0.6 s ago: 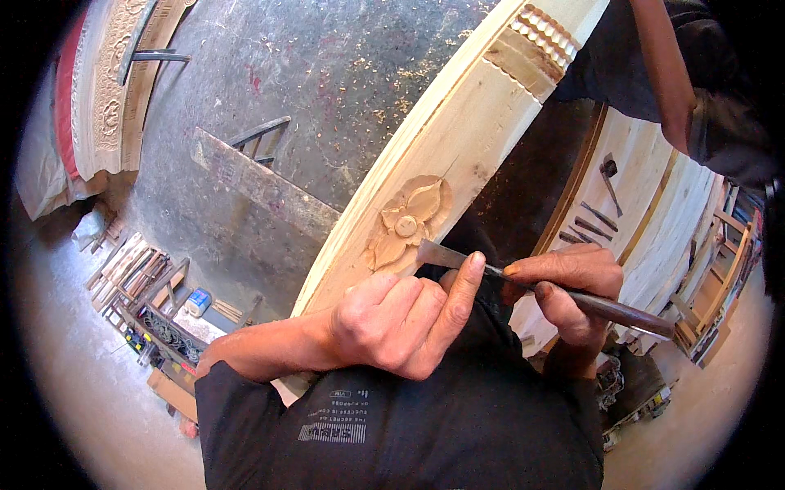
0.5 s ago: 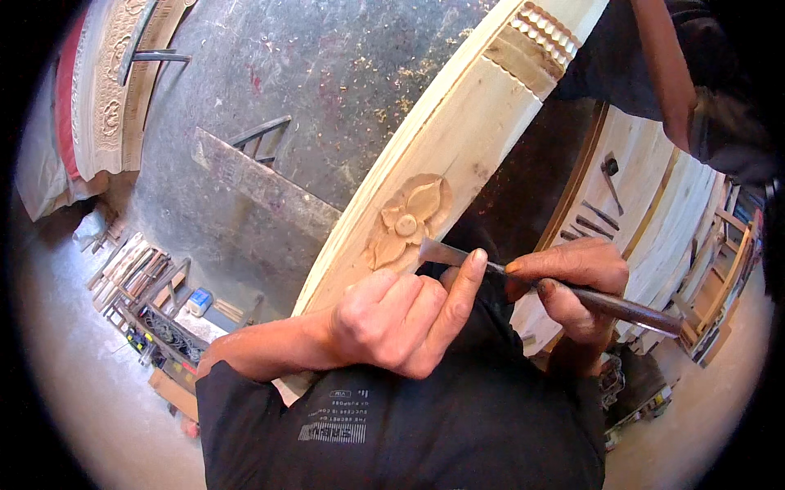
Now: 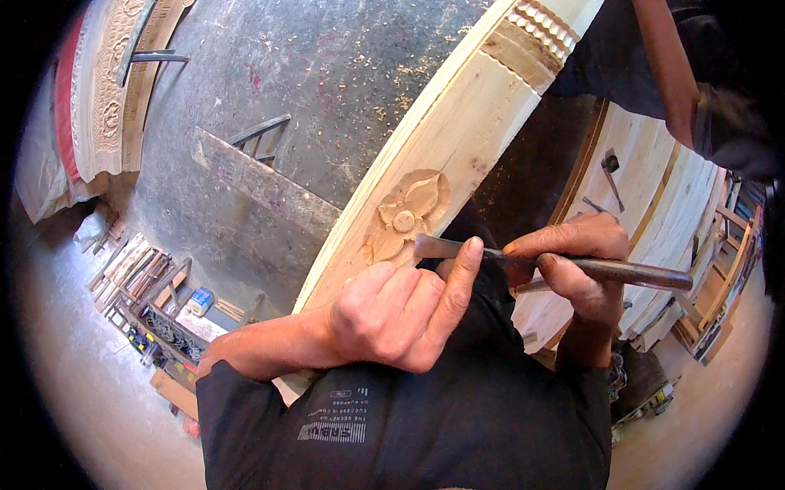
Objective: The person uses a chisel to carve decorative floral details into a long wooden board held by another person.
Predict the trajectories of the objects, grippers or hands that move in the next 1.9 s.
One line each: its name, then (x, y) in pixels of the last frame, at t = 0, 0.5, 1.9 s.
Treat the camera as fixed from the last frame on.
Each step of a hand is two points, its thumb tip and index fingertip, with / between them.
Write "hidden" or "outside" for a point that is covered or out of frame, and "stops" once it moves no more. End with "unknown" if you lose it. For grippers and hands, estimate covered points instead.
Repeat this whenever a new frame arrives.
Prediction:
wood chisel with dark wooden handle: (554, 262) (543, 292) (531, 322)
left hand: (419, 289)/(472, 243) (423, 296)/(465, 263) (419, 320)/(447, 292)
right hand: (546, 263)/(513, 245) (526, 296)/(508, 278) (513, 321)/(502, 301)

